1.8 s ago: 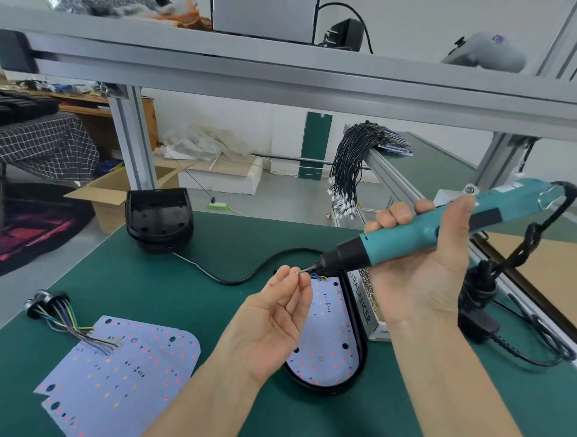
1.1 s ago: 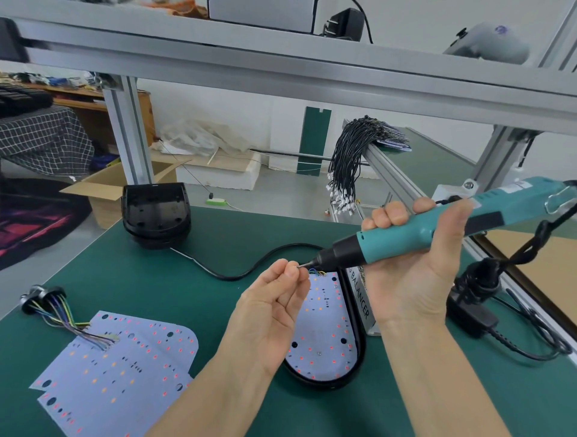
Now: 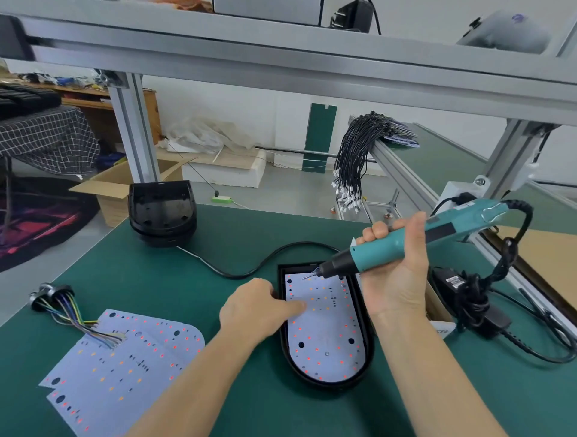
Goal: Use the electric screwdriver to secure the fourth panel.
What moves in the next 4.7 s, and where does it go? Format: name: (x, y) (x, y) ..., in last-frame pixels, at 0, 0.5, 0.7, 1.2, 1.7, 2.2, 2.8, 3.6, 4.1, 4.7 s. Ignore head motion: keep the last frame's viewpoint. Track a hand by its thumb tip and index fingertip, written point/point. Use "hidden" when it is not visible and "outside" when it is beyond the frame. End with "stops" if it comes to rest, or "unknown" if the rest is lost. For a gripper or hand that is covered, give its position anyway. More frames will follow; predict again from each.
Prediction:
teal electric screwdriver: (408, 241) (389, 236) (380, 232) (372, 223) (341, 208) (374, 220) (480, 214) (532, 222) (539, 216) (417, 209)
left hand: (298, 303)/(266, 305) (309, 304)/(287, 297) (309, 303)/(289, 297) (311, 303)/(285, 298) (309, 304)/(282, 299) (317, 296)/(287, 275) (372, 266)/(373, 268) (384, 291)/(383, 293) (378, 242)/(392, 246) (288, 257)/(294, 256)
right hand: (424, 211)/(397, 229) (386, 211)/(376, 224) (377, 208)/(370, 222) (361, 200)/(360, 215) (317, 194)/(320, 215) (359, 198)/(358, 212) (466, 182)/(465, 196) (516, 192)/(508, 211) (543, 182)/(517, 203) (414, 180)/(397, 199)

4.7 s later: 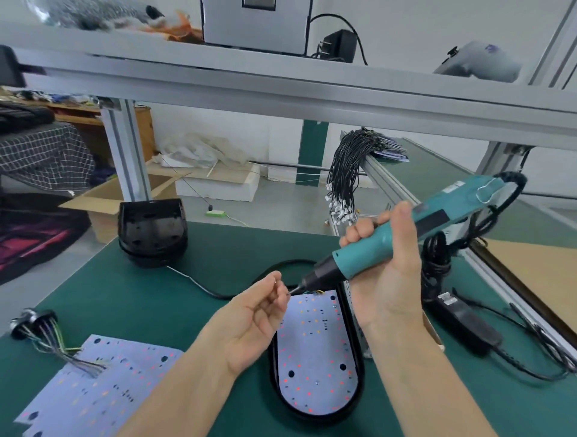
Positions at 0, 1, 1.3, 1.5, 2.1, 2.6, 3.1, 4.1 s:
teal electric screwdriver: (403, 231) (396, 228) (393, 229) (394, 228) (400, 233) (399, 236) (400, 238) (395, 249)
small silver screw: (285, 289) (272, 283) (267, 280) (266, 279) (272, 281) (273, 284) (278, 278) (283, 283)
left hand: (278, 278)/(284, 277) (274, 277)/(282, 285) (269, 274)/(278, 282) (269, 273)/(276, 277) (277, 279)/(285, 283) (277, 281)/(285, 285) (279, 276)/(284, 282) (282, 287)/(287, 288)
right hand: (399, 203)/(383, 220) (384, 196)/(375, 214) (382, 202)/(370, 217) (385, 203)/(371, 218) (388, 196)/(377, 225) (388, 204)/(375, 224) (404, 220)/(375, 228) (404, 219)/(379, 238)

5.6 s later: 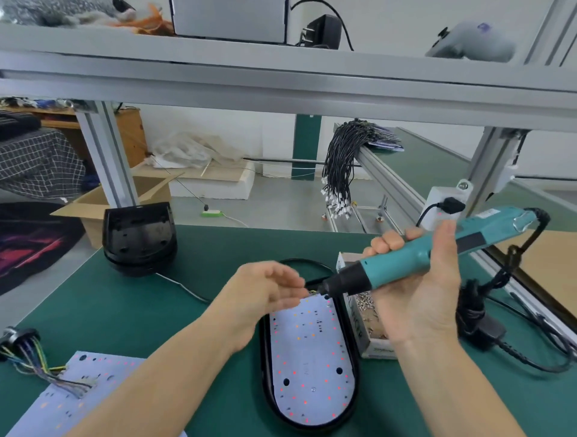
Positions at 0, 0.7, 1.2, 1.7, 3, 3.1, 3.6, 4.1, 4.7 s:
teal electric screwdriver: (428, 251) (517, 261) (510, 259) (417, 248) (404, 258) (403, 260) (406, 260) (406, 259) (384, 258)
small silver screw: hidden hidden hidden (277, 310) (271, 315) (273, 316) (282, 297) (286, 291) (285, 309)
left hand: (271, 302)/(298, 285) (373, 292)/(372, 298) (343, 267)/(349, 263) (273, 323)/(282, 311) (268, 327)/(278, 317) (270, 328)/(280, 318) (279, 305)/(285, 298) (283, 300)/(289, 286) (281, 329)/(257, 332)
right hand: (449, 220)/(413, 239) (535, 227)/(500, 247) (529, 221)/(491, 243) (451, 221)/(398, 229) (351, 247)/(374, 242) (351, 250)/(374, 244) (377, 234)/(390, 245) (378, 230)/(390, 242) (346, 241)/(365, 251)

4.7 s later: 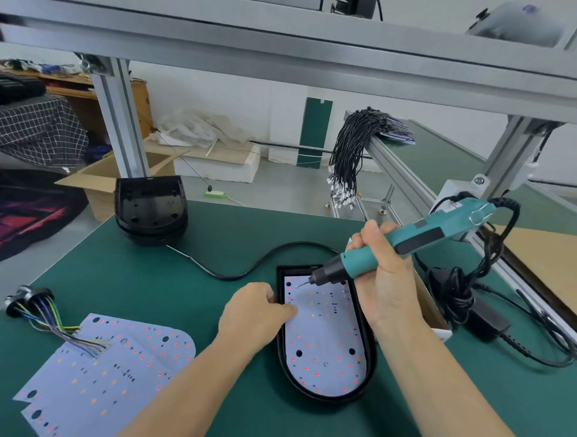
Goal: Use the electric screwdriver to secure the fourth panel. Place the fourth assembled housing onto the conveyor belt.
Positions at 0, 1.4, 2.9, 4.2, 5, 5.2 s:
teal electric screwdriver: (403, 242) (340, 206) (344, 358) (342, 330) stops
black housing with white LED panel fitted: (324, 332) (320, 333) (295, 255) (451, 235) outside outside
small silver screw: (298, 287) (287, 293) hidden hidden hidden hidden
left hand: (290, 307)/(267, 307) (290, 311)/(277, 309) (263, 235)/(267, 231) (423, 209)/(436, 184) outside outside
right hand: (365, 223)/(383, 234) (313, 214)/(317, 214) (336, 295)/(336, 289) (442, 244)/(450, 229) outside outside

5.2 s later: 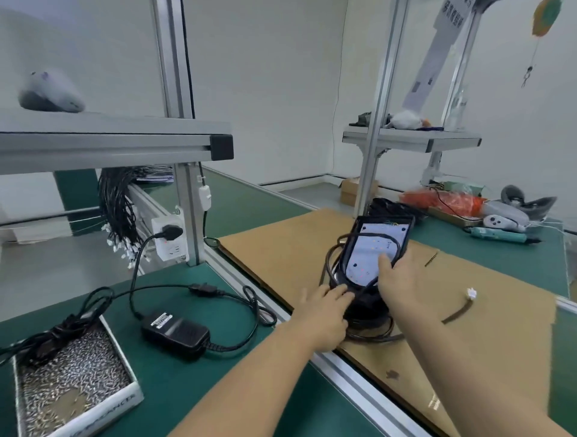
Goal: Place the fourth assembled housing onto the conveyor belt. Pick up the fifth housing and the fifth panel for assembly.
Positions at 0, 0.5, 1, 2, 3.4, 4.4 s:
left hand: (342, 312)/(351, 285) (304, 312)/(316, 284) outside outside unknown
right hand: (384, 253)/(400, 245) (376, 273)/(394, 245) (202, 314)/(214, 266) outside unknown

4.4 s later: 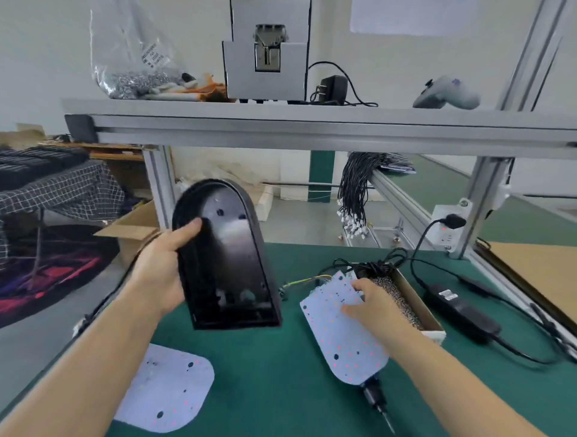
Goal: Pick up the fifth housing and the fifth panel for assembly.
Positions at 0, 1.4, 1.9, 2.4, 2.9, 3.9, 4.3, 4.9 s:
empty black plastic housing: (225, 257) (207, 261) (265, 268) (200, 275) (201, 271) (217, 283) (221, 279) (238, 268)
white LED panel with black cable: (344, 329) (347, 301) (344, 310) (334, 294) (324, 293) (333, 289) (319, 289) (361, 287)
left hand: (205, 223)/(225, 230) (188, 252)/(192, 247) (209, 248)/(178, 208) (192, 267)/(189, 255) (180, 259)/(182, 242) (197, 237)/(198, 242) (211, 244)/(209, 243) (217, 241)/(215, 239)
right hand: (346, 309)/(343, 297) (341, 253)/(341, 255) (291, 259)/(313, 269) (311, 234)/(309, 249) (301, 253)/(301, 276) (281, 242)/(280, 257) (278, 234)/(298, 260) (264, 296)/(267, 279)

